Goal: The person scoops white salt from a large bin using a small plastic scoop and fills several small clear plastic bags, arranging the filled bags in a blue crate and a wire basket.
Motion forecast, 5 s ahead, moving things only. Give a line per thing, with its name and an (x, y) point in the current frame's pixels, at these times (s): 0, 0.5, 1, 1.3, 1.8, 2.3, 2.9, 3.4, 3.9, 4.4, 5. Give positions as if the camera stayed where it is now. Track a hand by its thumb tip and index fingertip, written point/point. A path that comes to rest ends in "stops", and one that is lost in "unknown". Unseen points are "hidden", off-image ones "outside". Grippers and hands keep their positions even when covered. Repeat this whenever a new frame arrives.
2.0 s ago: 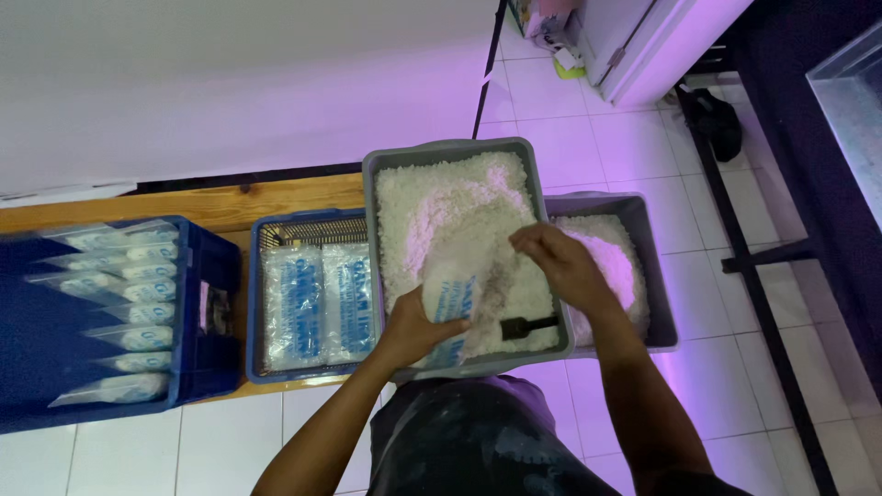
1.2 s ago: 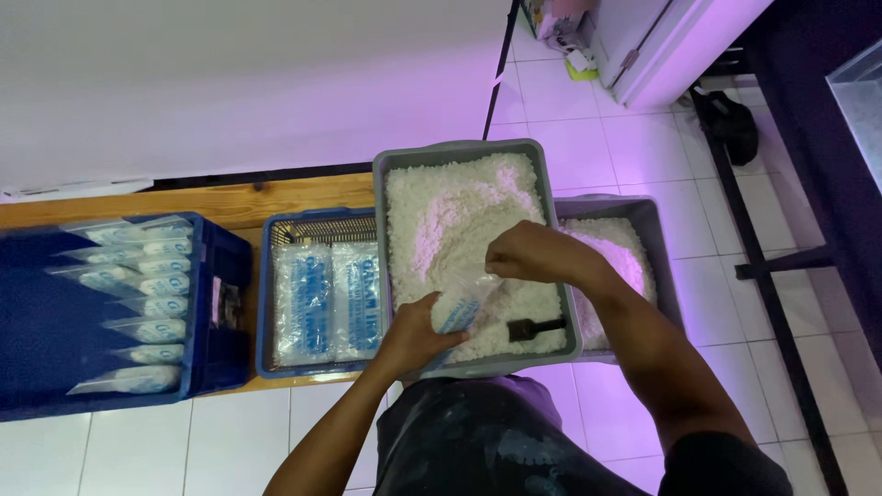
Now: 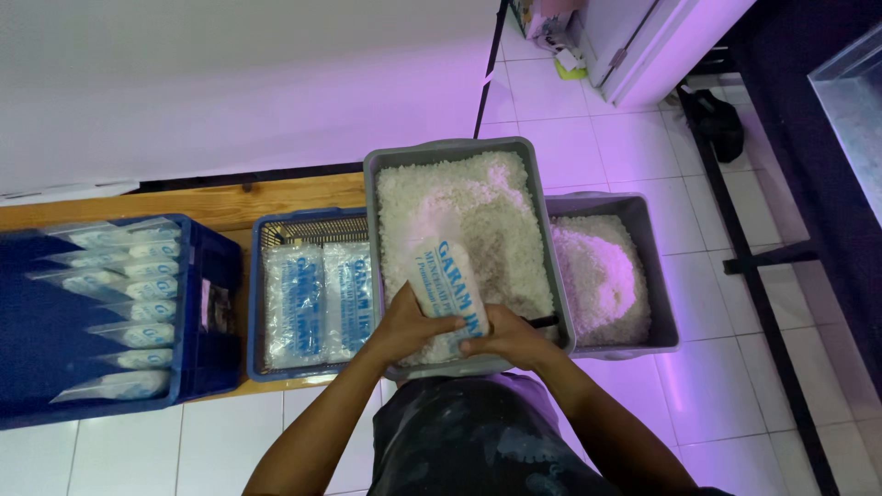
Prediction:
filled salt bag with blue print: (448, 287) (451, 285) (455, 301) (456, 299) (456, 302) (459, 306) (461, 306) (462, 313) (463, 319) (462, 319) (464, 305)
left hand: (462, 327)/(452, 282) (463, 319)/(457, 285) (467, 323)/(466, 299) (466, 318)/(461, 298) (469, 307)/(460, 287) (468, 293)/(455, 270) (467, 307)/(453, 272) (463, 275)/(454, 269) (463, 283)/(462, 279) (462, 285)/(458, 278) (475, 300)/(457, 273)
right hand: (452, 345)/(445, 322) (462, 339)/(453, 321) (451, 344)/(444, 325) (452, 326)/(448, 326) (454, 318)/(446, 314) (460, 304)/(449, 316) (457, 328)/(447, 320) (458, 304)/(451, 319) (455, 306)/(452, 324) (457, 307)/(453, 323) (452, 328)/(452, 307)

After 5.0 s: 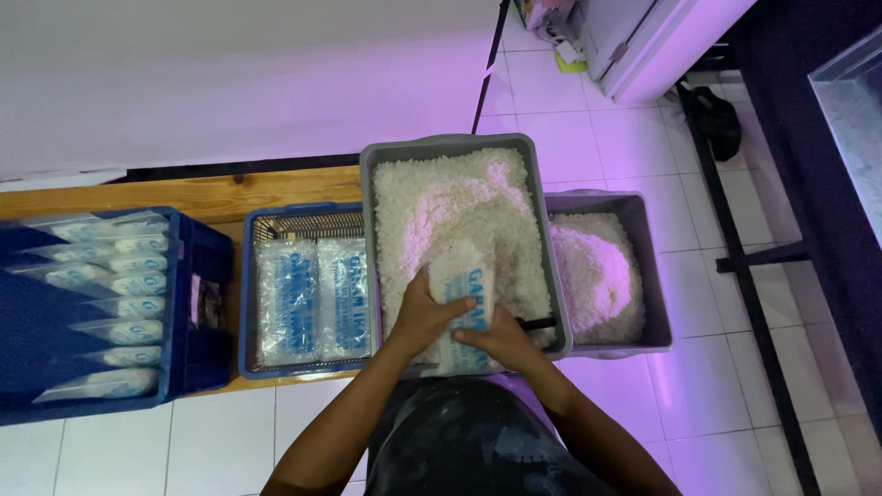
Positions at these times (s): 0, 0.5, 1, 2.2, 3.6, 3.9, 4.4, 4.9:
filled salt bag with blue print: (462, 306) (462, 304) (447, 309) (444, 314) (407, 316) (374, 318) (267, 343) (240, 350)
left hand: (474, 302)/(456, 274) (471, 325)/(474, 291) (465, 314)/(461, 288) (458, 315)/(457, 294) (420, 312)/(422, 292) (385, 311)/(391, 293) (278, 335)/(293, 316) (252, 341)/(269, 320)
right hand: (450, 329)/(450, 308) (454, 334)/(456, 313) (501, 262)/(505, 236) (465, 257)/(471, 251) (392, 267)/(400, 256) (364, 262)/(371, 255) (246, 283)/(256, 277) (219, 282)/(235, 279)

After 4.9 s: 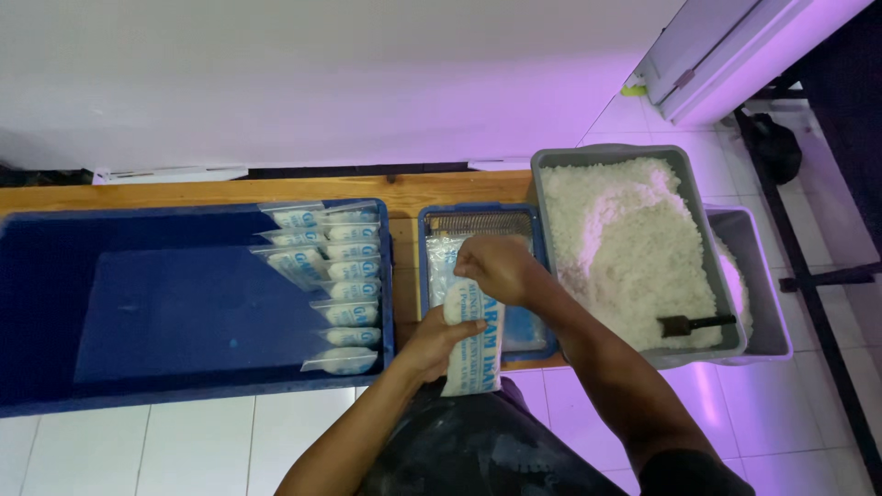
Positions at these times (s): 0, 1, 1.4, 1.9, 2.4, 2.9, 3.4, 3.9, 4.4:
filled salt bag with blue print: (473, 332) (352, 317) (252, 298) (287, 279) (301, 285) stops
left hand: (488, 323)/(488, 306) (373, 315)/(381, 291) (282, 301)/(286, 277) (308, 289)/(307, 265) (314, 302)/(293, 277) (318, 302)/(305, 272) (324, 299)/(315, 278) (326, 297)/(320, 279) (331, 292)/(329, 280)
right hand: (454, 268)/(464, 266) (337, 261)/(350, 249) (241, 266)/(247, 223) (290, 257)/(292, 258) (302, 263)/(306, 266) (305, 264)/(307, 267) (307, 263)/(313, 264) (294, 263)/(301, 263) (297, 259)/(302, 257)

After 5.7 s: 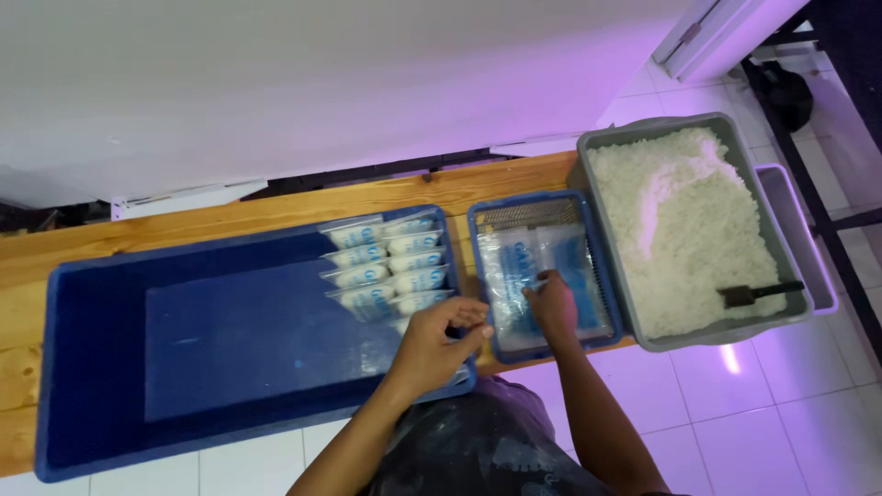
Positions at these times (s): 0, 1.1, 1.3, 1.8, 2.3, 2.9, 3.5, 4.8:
clear plastic bag with blue print: (524, 282) (562, 276) (582, 272) (594, 271) (596, 266) (664, 267) (713, 257) (746, 271)
small black scoop: (752, 293) (752, 293) (752, 293) (752, 293) (752, 293) (752, 293) (730, 297) (732, 240)
left hand: (487, 332)/(488, 307) (590, 280)/(519, 237) (616, 295)/(550, 235) (589, 289)/(572, 240) (586, 300)/(593, 244) (665, 282)/(663, 244) (733, 265)/(708, 225) (776, 282)/(737, 240)
right hand: (525, 290)/(540, 279) (572, 324)/(574, 309) (604, 279)/(599, 273) (598, 282)/(604, 269) (600, 298)/(600, 289) (730, 273)/(720, 274) (748, 295)/(754, 295) (771, 237)/(750, 229)

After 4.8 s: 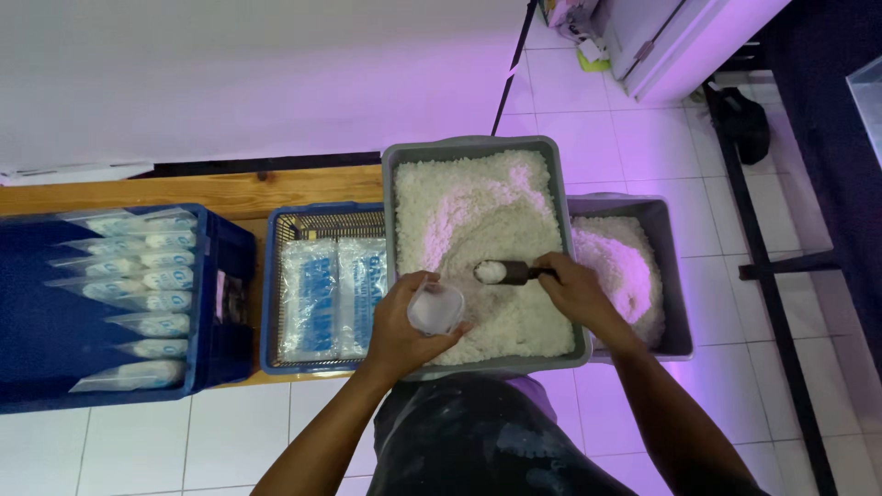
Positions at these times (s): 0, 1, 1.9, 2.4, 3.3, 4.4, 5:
clear plastic bag with blue print: (436, 309) (453, 287) (413, 294) (444, 300) (428, 303) (446, 307) (453, 302)
small black scoop: (511, 273) (492, 267) (480, 295) (515, 261) (516, 235) (511, 266) (468, 290)
left hand: (465, 325)/(434, 276) (478, 301)/(447, 254) (442, 309)/(410, 265) (463, 317)/(438, 271) (454, 321)/(420, 273) (467, 326)/(438, 277) (475, 318)/(440, 268)
right hand: (542, 274)/(534, 264) (544, 270)/(533, 255) (493, 288)/(492, 281) (552, 254)/(539, 243) (549, 243)/(546, 222) (542, 266)/(534, 256) (503, 293)/(491, 283)

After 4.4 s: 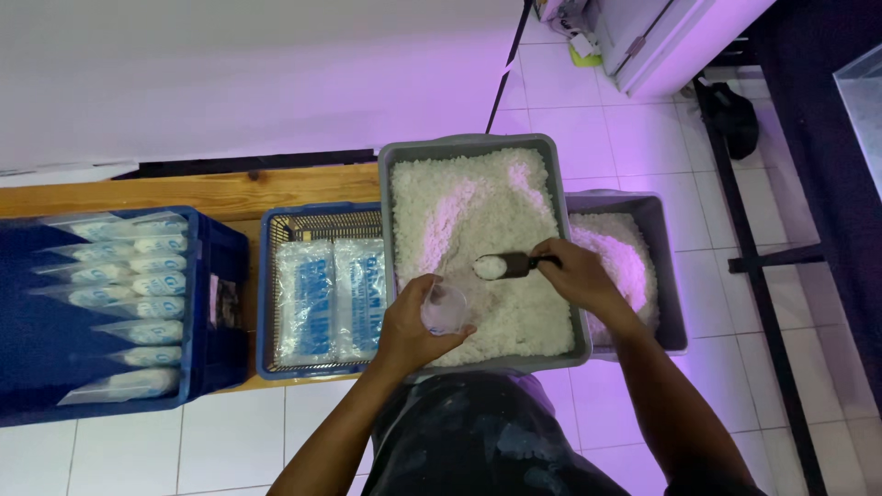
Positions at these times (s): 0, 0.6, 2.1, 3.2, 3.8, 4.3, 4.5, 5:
small black scoop: (510, 265) (469, 292) (509, 266) (556, 253) (492, 291) (505, 269) (467, 291) (506, 242)
right hand: (542, 265)/(533, 255) (506, 295)/(493, 285) (543, 267)/(535, 254) (577, 271)/(582, 266) (510, 295)/(511, 287) (546, 274)/(537, 256) (502, 294)/(484, 280) (533, 248)/(531, 234)

